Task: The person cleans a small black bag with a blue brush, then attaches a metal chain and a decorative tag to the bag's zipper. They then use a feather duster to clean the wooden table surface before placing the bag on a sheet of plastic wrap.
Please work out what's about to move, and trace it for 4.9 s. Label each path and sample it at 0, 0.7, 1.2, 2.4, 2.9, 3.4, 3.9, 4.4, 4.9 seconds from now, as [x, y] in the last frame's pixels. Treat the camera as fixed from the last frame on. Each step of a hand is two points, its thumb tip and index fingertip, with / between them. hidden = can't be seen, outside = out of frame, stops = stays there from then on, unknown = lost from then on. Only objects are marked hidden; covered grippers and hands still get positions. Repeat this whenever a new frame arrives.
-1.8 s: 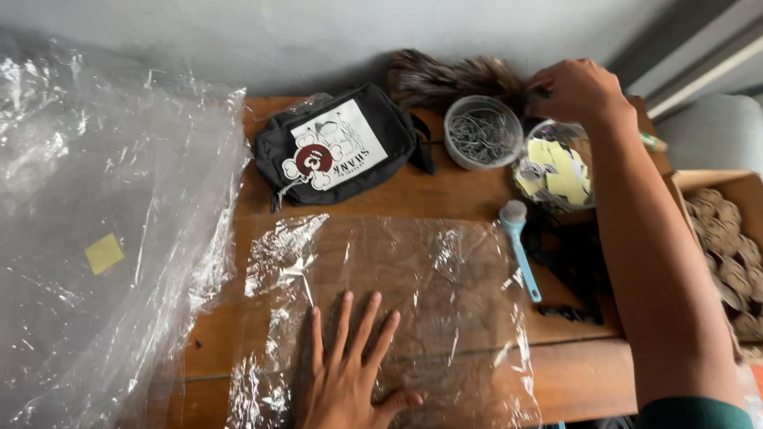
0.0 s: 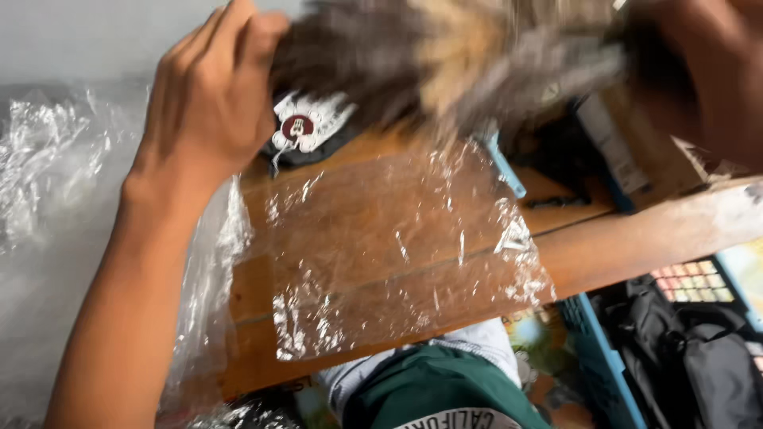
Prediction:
brown feather duster: [465, 60] [415, 291] [478, 287] [484, 247] [363, 304] [416, 249] [436, 237] [378, 262] [467, 216]
clear plastic sleeve: [399, 250] [425, 244] [393, 265] [391, 241] [409, 236] [399, 234] [387, 233] [403, 224] [379, 231]
left hand: [265, 52]/[280, 44] [357, 288]/[320, 211] [368, 290]/[354, 223] [368, 321]/[345, 250] [358, 320]/[339, 258] [335, 315]/[295, 264] stops

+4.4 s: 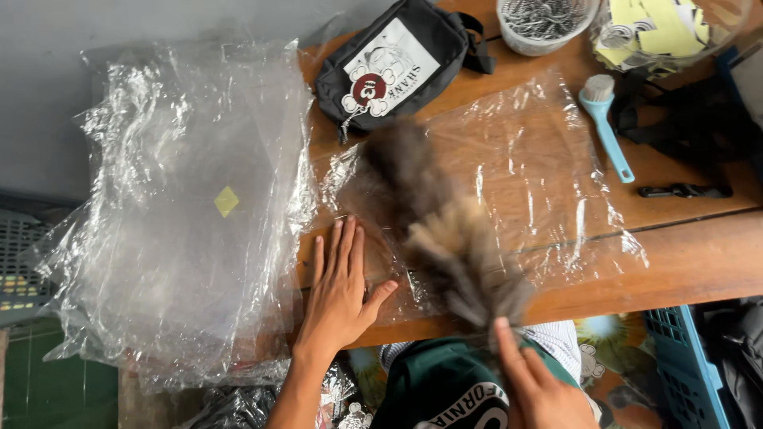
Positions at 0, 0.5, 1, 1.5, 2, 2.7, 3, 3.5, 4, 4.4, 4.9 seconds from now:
brown feather duster: [451, 236] [563, 196] [410, 275] [479, 234] [609, 144] [505, 188] [380, 189] [374, 175] outside outside outside
clear plastic sleeve: [483, 197] [454, 203] [465, 196] [467, 197] [447, 206] [415, 236] [463, 272] [355, 396] [528, 185] [450, 243] [470, 228]
left hand: [394, 284]/[361, 229] [397, 284]/[361, 228] [381, 292]/[365, 255] [394, 284]/[350, 231] [433, 350]/[420, 277] [353, 262]/[360, 262] [368, 229]/[361, 226] [542, 184]/outside [704, 339]/[715, 339] [585, 317]/[640, 313] [560, 278]/[574, 269]
right hand: [509, 395]/[502, 319] [576, 362]/[588, 300] [494, 407]/[483, 344] [537, 377]/[533, 322] [594, 297]/[620, 272] [576, 324]/[579, 311] [491, 335]/[509, 315] [414, 342]/[419, 354] [592, 320]/[537, 307] [683, 333]/[650, 290] [718, 353]/[702, 324]

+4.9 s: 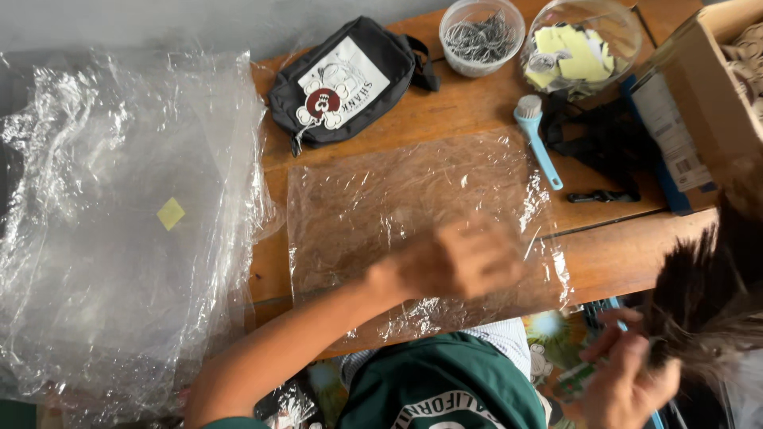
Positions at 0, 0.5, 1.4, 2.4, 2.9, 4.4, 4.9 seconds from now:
brown feather duster: [721, 298] [399, 254] [361, 243] [423, 240] [426, 237] [450, 243] [446, 196]
clear plastic sleeve: [423, 232] [438, 221] [428, 221] [422, 220] [432, 230] [403, 236] [418, 239]
left hand: [505, 275]/[516, 265] [366, 288]/[332, 245] [323, 266]/[302, 223] [319, 218]/[274, 182] [327, 222]/[286, 181] [371, 299]/[351, 243] [350, 132]/[371, 106]
right hand: [636, 332]/[623, 308] [492, 396]/[470, 330] [456, 360]/[432, 301] [509, 362]/[486, 306] [513, 351]/[496, 303] [536, 363]/[521, 308] [612, 302]/[599, 235]

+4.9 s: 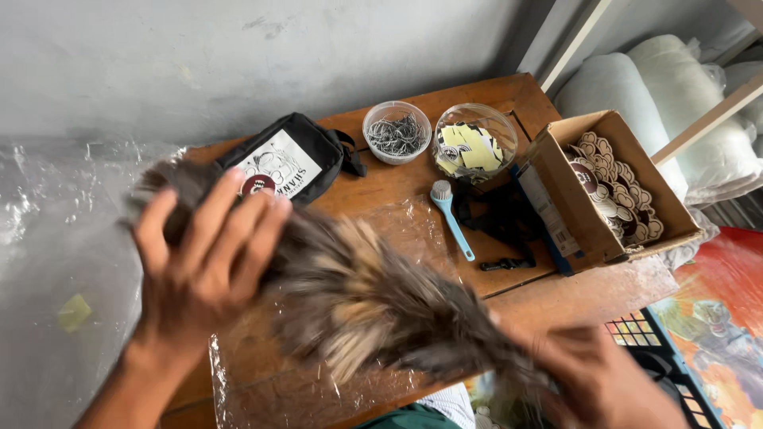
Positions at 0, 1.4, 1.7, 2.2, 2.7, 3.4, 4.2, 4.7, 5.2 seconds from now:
brown feather duster: [352, 298] [399, 115] [399, 115] [399, 115] [399, 115] hidden hidden hidden hidden
clear plastic sleeve: [346, 322] [346, 322] [331, 326] [322, 329] [310, 293] [308, 305] [312, 300] [332, 256] [309, 239]
small black bag with skull tag: [280, 164] [280, 164] [276, 165] [261, 169] [415, 324] [413, 334] [472, 301] [528, 312] [485, 328]
left hand: [268, 235]/[288, 211] [347, 260]/[344, 228] [313, 374]/[283, 330] [291, 375]/[276, 330] [255, 368]/[268, 320] [369, 379]/[347, 370] [345, 341]/[318, 295] [398, 386]/[385, 328] [338, 309]/[341, 301]
right hand: [517, 368]/[498, 308] [364, 127]/[353, 103] [297, 212]/[266, 178] [300, 163]/[272, 164] [449, 353]/[438, 343] [441, 414]/[487, 347] [451, 360]/[473, 337] [485, 369]/[520, 346] [461, 391]/[487, 364]

